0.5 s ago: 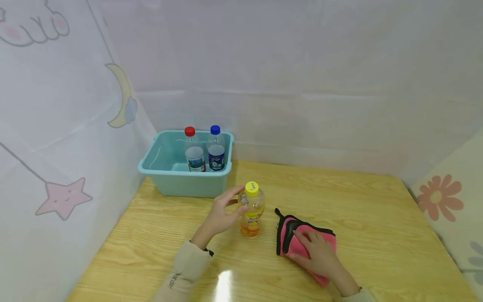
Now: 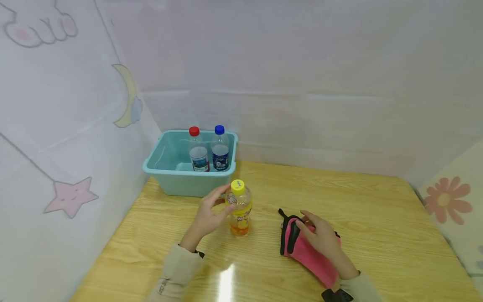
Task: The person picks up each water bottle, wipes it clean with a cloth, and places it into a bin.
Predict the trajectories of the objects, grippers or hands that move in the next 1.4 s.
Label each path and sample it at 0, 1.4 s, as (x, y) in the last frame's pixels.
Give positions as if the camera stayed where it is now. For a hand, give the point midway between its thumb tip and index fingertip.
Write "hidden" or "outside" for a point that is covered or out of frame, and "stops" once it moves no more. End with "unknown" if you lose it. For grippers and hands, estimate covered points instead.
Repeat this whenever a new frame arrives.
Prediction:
yellow-capped bottle with orange drink: (239, 209) (208, 204)
left hand: (237, 196) (203, 192)
right hand: (303, 218) (243, 169)

